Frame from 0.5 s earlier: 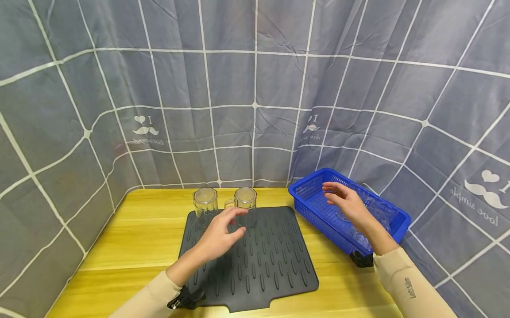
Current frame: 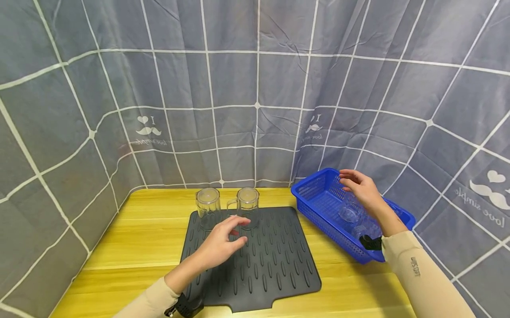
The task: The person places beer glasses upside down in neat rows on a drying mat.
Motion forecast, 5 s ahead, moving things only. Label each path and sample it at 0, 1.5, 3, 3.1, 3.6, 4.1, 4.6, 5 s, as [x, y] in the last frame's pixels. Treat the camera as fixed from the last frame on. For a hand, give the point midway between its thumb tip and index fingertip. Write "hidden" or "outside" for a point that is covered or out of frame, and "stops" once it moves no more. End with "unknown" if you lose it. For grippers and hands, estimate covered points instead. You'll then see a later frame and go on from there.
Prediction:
clear glass beer mug: [353, 208] [354, 205] [349, 193] [349, 190] [344, 184] [335, 181] [324, 186] [317, 193]
right hand: [339, 175] [351, 182] [353, 177] [353, 174] [352, 166] [349, 163] [338, 169] [332, 178]

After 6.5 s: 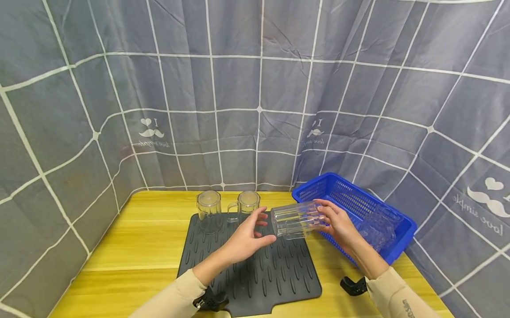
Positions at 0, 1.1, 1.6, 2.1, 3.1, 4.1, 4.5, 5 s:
clear glass beer mug: [298, 219] [289, 221] [288, 216] [286, 207] [284, 206] [288, 210] stops
left hand: [269, 220] [272, 218] [276, 209] [280, 199] [286, 195] [289, 201] [289, 201] [292, 197]
right hand: [313, 205] [305, 211] [308, 210] [316, 208] [324, 211] [332, 214] stops

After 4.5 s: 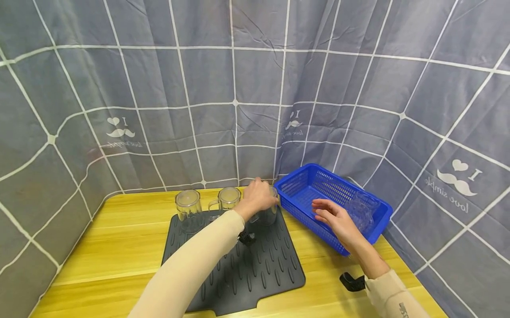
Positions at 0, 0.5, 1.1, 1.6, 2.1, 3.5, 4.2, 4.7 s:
left hand: [270, 195] [272, 191] [276, 188] [275, 193] [267, 203] [235, 232] [230, 233] [226, 234]
right hand: [313, 206] [312, 206] [312, 202] [316, 195] [318, 192] [333, 188] [345, 191] [340, 198]

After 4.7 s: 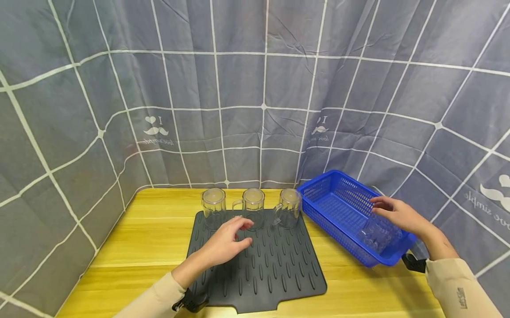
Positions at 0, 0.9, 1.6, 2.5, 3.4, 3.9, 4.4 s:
clear glass beer mug: [377, 233] [374, 230] [370, 228] [359, 216] [357, 201] [350, 201] [335, 209]
right hand: [368, 206] [366, 221] [361, 219] [365, 202] [373, 190] [368, 190] [350, 196]

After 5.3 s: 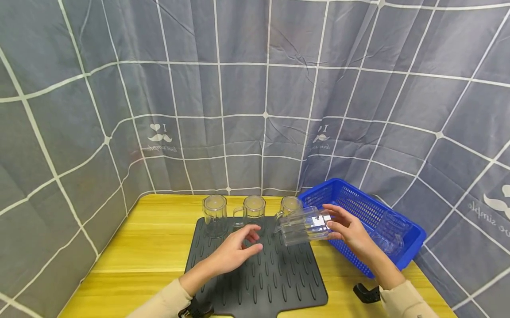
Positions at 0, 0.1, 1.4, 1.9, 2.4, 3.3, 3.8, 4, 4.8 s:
clear glass beer mug: [305, 226] [303, 227] [281, 237] [277, 237] [269, 235] [224, 236] [211, 242] [209, 242] [209, 248]
left hand: [260, 238] [260, 237] [262, 234] [259, 234] [252, 227] [221, 220] [211, 225] [209, 227] [212, 235]
right hand: [323, 215] [321, 216] [298, 226] [295, 227] [289, 234] [302, 231] [306, 233] stops

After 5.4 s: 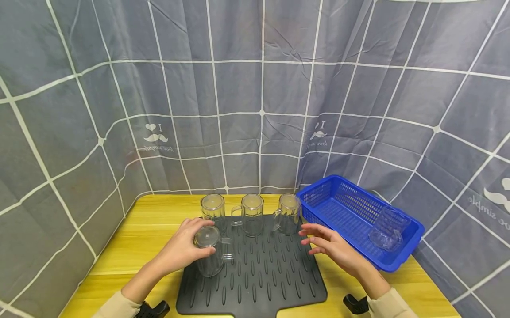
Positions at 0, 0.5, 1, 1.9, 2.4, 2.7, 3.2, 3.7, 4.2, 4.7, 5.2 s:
left hand: [213, 238] [216, 239] [218, 237] [225, 230] [236, 239] [242, 245] [247, 249] [250, 252] [252, 253] [255, 255] [254, 247]
right hand: [304, 233] [304, 231] [306, 228] [331, 203] [353, 191] [363, 190] [381, 190] [388, 195] [385, 205] [385, 211] [384, 207]

